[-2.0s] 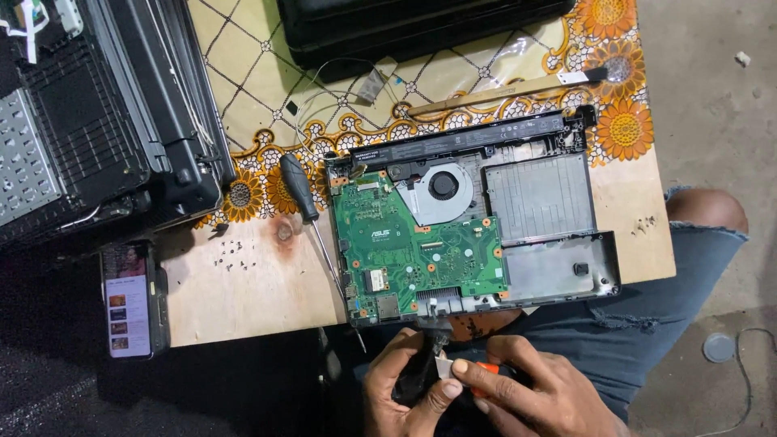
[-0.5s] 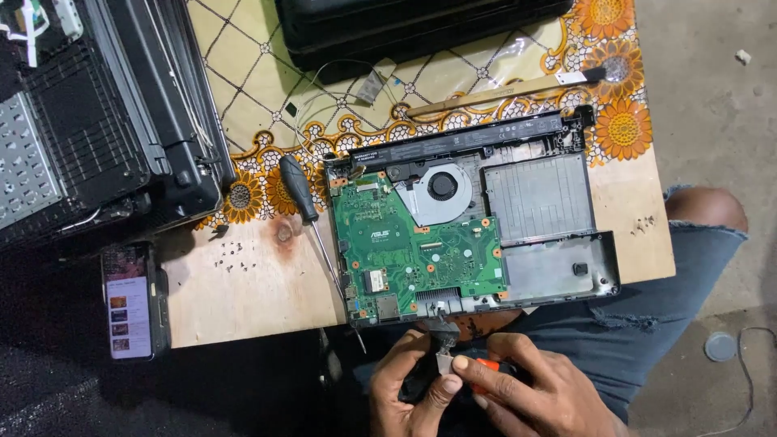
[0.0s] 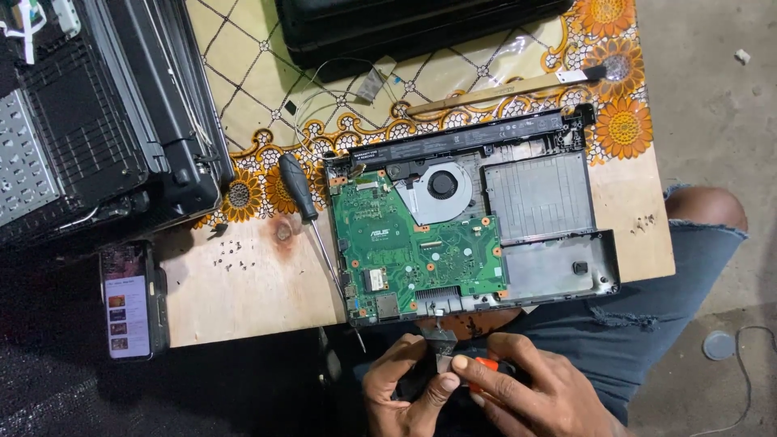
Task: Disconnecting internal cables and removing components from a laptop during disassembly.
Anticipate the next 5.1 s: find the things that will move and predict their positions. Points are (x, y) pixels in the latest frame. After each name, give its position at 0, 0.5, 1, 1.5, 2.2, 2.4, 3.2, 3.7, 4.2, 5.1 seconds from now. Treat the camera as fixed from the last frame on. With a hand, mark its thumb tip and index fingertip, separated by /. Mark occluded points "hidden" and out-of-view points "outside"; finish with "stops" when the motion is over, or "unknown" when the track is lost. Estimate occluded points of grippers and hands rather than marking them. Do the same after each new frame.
orange utility knife: (483, 365) (483, 366) (484, 365) (485, 368) (487, 367) (494, 366) (514, 380) (527, 384) (495, 357) (489, 360)
left hand: (457, 366)/(453, 355) (456, 367)/(453, 354) (455, 364)/(452, 363) (460, 374)/(452, 360) (459, 367)/(448, 370) (460, 375)/(447, 369) (474, 381)/(460, 361) (464, 376)/(452, 351) (450, 365)/(455, 352) (473, 360)/(465, 352)
right hand: (479, 389)/(461, 361) (482, 392)/(461, 362) (481, 390)/(462, 357) (486, 397)/(462, 363) (482, 391)/(465, 359) (490, 393)/(477, 352) (515, 401)/(477, 382) (516, 393)/(498, 372) (498, 372)/(481, 334) (491, 374)/(478, 343)

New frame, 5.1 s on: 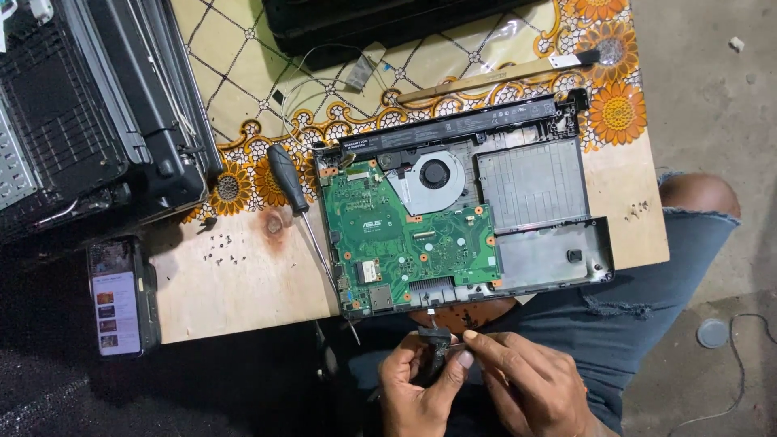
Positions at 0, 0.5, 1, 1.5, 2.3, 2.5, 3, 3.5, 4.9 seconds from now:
orange utility knife: (483, 348) (485, 351) (484, 354) (484, 353) (486, 353) (487, 355) (486, 351) (493, 350) (501, 396)
left hand: (468, 350)/(459, 342) (467, 353)/(463, 342) (469, 357)/(460, 342) (468, 355)/(460, 341) (471, 358)/(462, 342) (470, 357)/(462, 343) (467, 355)/(464, 342) (466, 358)/(456, 340) (446, 358)/(460, 358)
right hand: (486, 363)/(472, 332) (484, 365)/(469, 333) (490, 362)/(472, 338) (488, 363)/(473, 336) (491, 365)/(476, 340) (489, 367)/(476, 339) (487, 364)/(474, 337) (502, 359)/(483, 336) (462, 399)/(458, 393)

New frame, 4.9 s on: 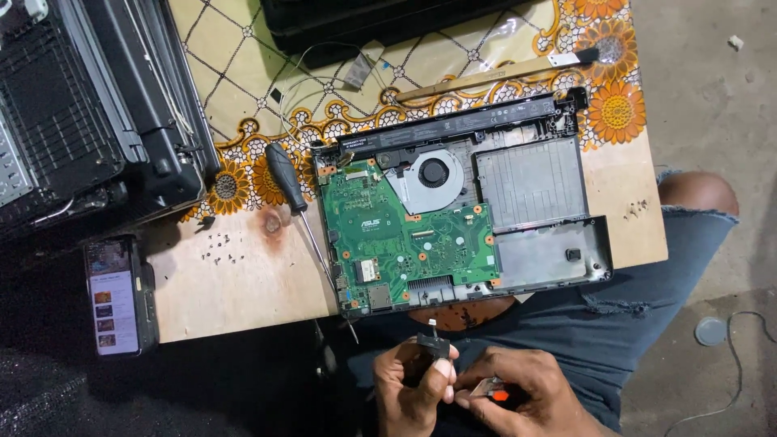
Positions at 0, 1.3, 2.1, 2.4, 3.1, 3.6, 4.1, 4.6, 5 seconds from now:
right hand: (459, 397)/(454, 390) (464, 399)/(463, 393) (468, 396)/(466, 392) (467, 399)/(466, 397) (467, 401)/(466, 398) (467, 402)/(463, 397) (467, 404)/(466, 400) stops

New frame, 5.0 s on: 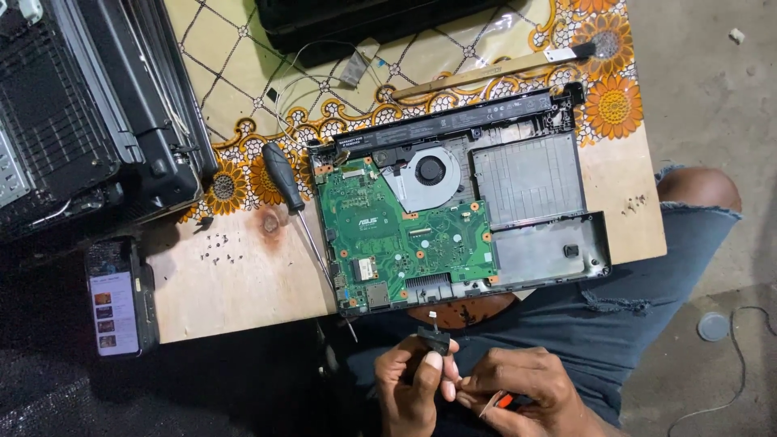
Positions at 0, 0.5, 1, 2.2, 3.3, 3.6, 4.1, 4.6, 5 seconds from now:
black L-shaped laptop speaker module: (436, 346) (437, 346) (436, 355) (435, 352) (449, 388) (450, 383) (449, 389) (444, 371) (444, 363)
orange utility knife: (503, 401) (505, 398) (500, 403) (505, 400) (526, 406) (528, 407) (520, 406) stops
left hand: (437, 351)/(457, 350) (440, 352)/(459, 349) (431, 357)/(457, 347) (439, 352)/(458, 352) (453, 346)/(442, 338) (410, 331)/(426, 334) (457, 351)/(447, 339) (444, 348)/(451, 339) (444, 350)/(452, 334)
right hand: (461, 400)/(469, 395) (468, 399)/(471, 396) (467, 405)/(464, 396) (471, 404)/(464, 397) (488, 415)/(482, 412) (494, 417)/(483, 414) (492, 418)/(482, 416) (477, 413)/(478, 410) (485, 416)/(474, 407)

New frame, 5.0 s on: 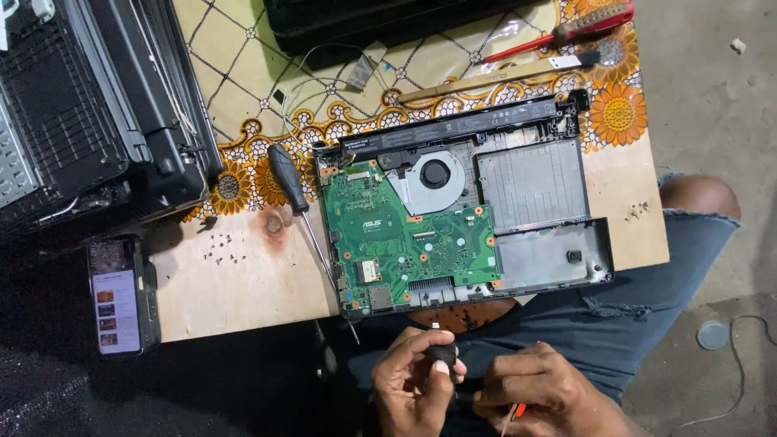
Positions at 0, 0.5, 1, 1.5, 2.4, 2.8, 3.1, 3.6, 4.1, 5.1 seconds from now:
black L-shaped laptop speaker module: (446, 367) (446, 377) (446, 364) (445, 368) (444, 363) (442, 362) (440, 365) (446, 384) (450, 356) (455, 345)
orange utility knife: (518, 410) (520, 413) (521, 409) (515, 410) (516, 406) (517, 407) (518, 406) (517, 407) (523, 400) (530, 389)
left hand: (445, 354)/(454, 338) (437, 356)/(454, 351) (446, 359)/(459, 338) (442, 362)/(454, 348) (446, 355)/(454, 342) (449, 356)/(453, 340) (470, 358)/(453, 339) (450, 344)/(455, 344) (452, 359)/(459, 320) (459, 351)/(449, 318)
right hand: (487, 421)/(475, 412) (486, 424)/(478, 413) (483, 416)/(478, 409) (481, 417)/(474, 410) (479, 414)/(475, 406) (478, 414)/(478, 408) (481, 413)/(477, 405) (483, 417)/(476, 409) (484, 411)/(483, 404) (484, 397)/(492, 392)

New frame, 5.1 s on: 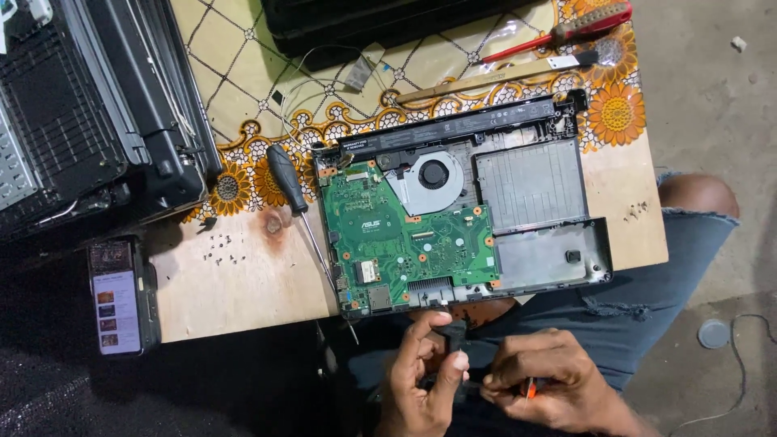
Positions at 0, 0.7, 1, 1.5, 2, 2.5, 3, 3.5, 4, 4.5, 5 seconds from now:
black L-shaped laptop speaker module: (454, 345) (453, 338) (452, 343) (454, 352) (455, 316) (275, 310) (269, 282) (269, 287) (233, 295) (261, 117) outside
orange utility knife: (529, 388) (525, 388) (525, 388) (533, 382) (536, 355) (508, 347) (525, 339) (509, 327) (548, 208) (447, 76) (446, 83)
left hand: (459, 351)/(448, 318) (451, 343)/(452, 309) (451, 352)/(450, 305) (449, 374)/(451, 297) (410, 342)/(405, 344) (273, 321)/(267, 314) (272, 290)/(256, 280) (272, 307)/(257, 289) (247, 318)/(223, 307) (265, 150)/(243, 136) (279, 26)/(270, 9)
right hand: (483, 396)/(491, 392) (476, 392)/(488, 385) (478, 395)/(485, 385) (482, 388)/(491, 381) (481, 352)/(490, 345) (461, 350)/(470, 344) (498, 356)/(502, 309) (496, 351)/(503, 317) (542, 235)/(552, 181) (459, 92)/(444, 69) (456, 99)/(447, 76)

